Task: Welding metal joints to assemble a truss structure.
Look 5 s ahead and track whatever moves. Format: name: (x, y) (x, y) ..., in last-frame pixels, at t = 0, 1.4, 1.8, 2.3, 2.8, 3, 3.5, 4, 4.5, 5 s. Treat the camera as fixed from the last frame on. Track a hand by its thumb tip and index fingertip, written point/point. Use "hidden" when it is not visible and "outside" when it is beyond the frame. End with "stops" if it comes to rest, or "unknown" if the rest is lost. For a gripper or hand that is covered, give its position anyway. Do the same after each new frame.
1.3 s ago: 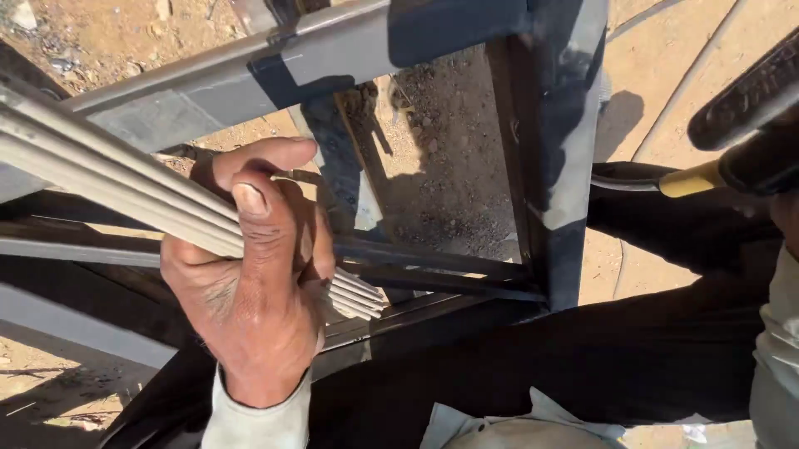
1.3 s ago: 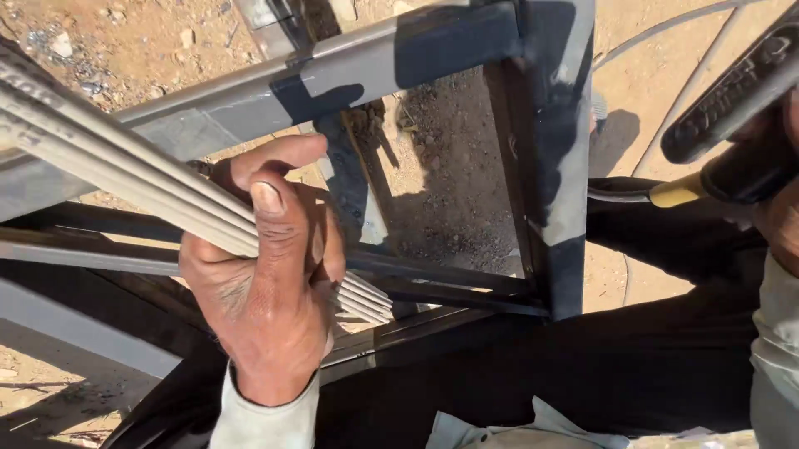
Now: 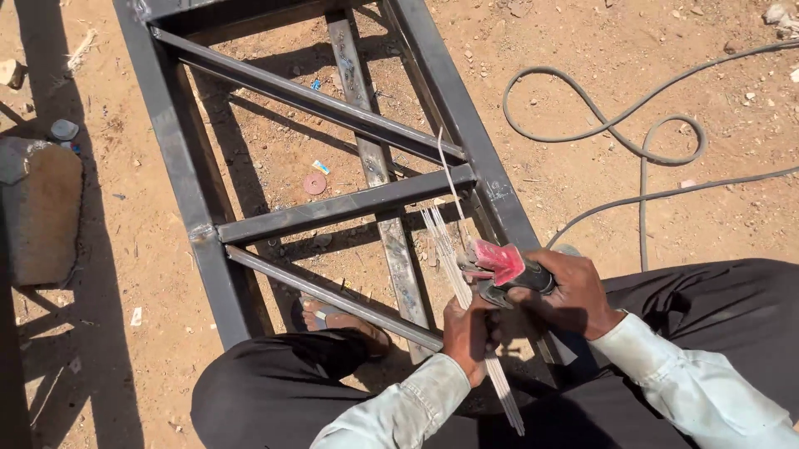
bundle of welding rods: (471, 312) (459, 293) (458, 287) (459, 286) (459, 288) stops
red and black electrode holder with rod: (512, 271) (502, 246) (495, 247) (498, 245) (496, 248) (494, 250) (492, 253) (487, 251) (485, 252) (479, 254)
left hand: (480, 288)/(483, 297) (471, 269)/(482, 276) (472, 262)/(475, 272) (475, 262)/(481, 275) (474, 266)/(482, 275) (472, 266)/(480, 277) (471, 267)/(478, 282) (470, 266)/(482, 284) (469, 267)/(476, 281) (467, 273)/(471, 284)
right hand: (512, 297)/(519, 257) (499, 267)/(509, 239) (495, 269)/(507, 235) (498, 266)/(512, 240) (497, 272)/(512, 240) (496, 273)/(511, 241) (496, 276)/(510, 243) (493, 274)/(507, 244) stops

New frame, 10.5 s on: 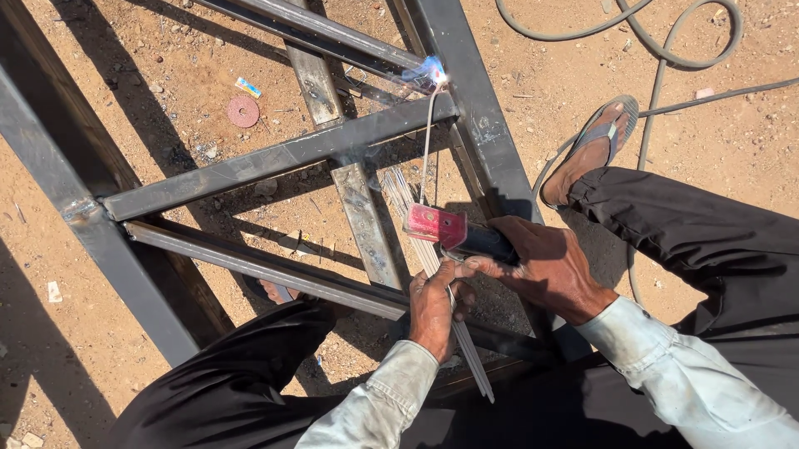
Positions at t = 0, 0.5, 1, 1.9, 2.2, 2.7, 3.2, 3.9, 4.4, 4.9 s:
bundle of welding rods: (436, 282) (437, 283) (436, 281) (438, 286) (440, 288) (441, 287) (433, 278) (428, 303) (435, 294) (432, 292)
red and black electrode holder with rod: (461, 232) (464, 233) (464, 233) (478, 241) (480, 241) (480, 239) (489, 243) (516, 233) (492, 248) (476, 240)
left hand: (449, 260)/(457, 266) (451, 261)/(460, 269) (450, 260)/(459, 271) (448, 254)/(468, 282) (450, 256)/(468, 281) (450, 253)/(469, 281) (449, 253)/(456, 267) (452, 289)/(472, 294) (455, 271)/(461, 292) (453, 268)/(458, 274)
right hand: (475, 270)/(495, 221) (474, 269)/(495, 220) (474, 269)/(495, 222) (484, 275)/(505, 228) (486, 277)/(507, 232) (484, 276)/(506, 230) (490, 277)/(512, 225) (502, 274)/(532, 242) (493, 279)/(513, 241) (483, 273)/(503, 229)

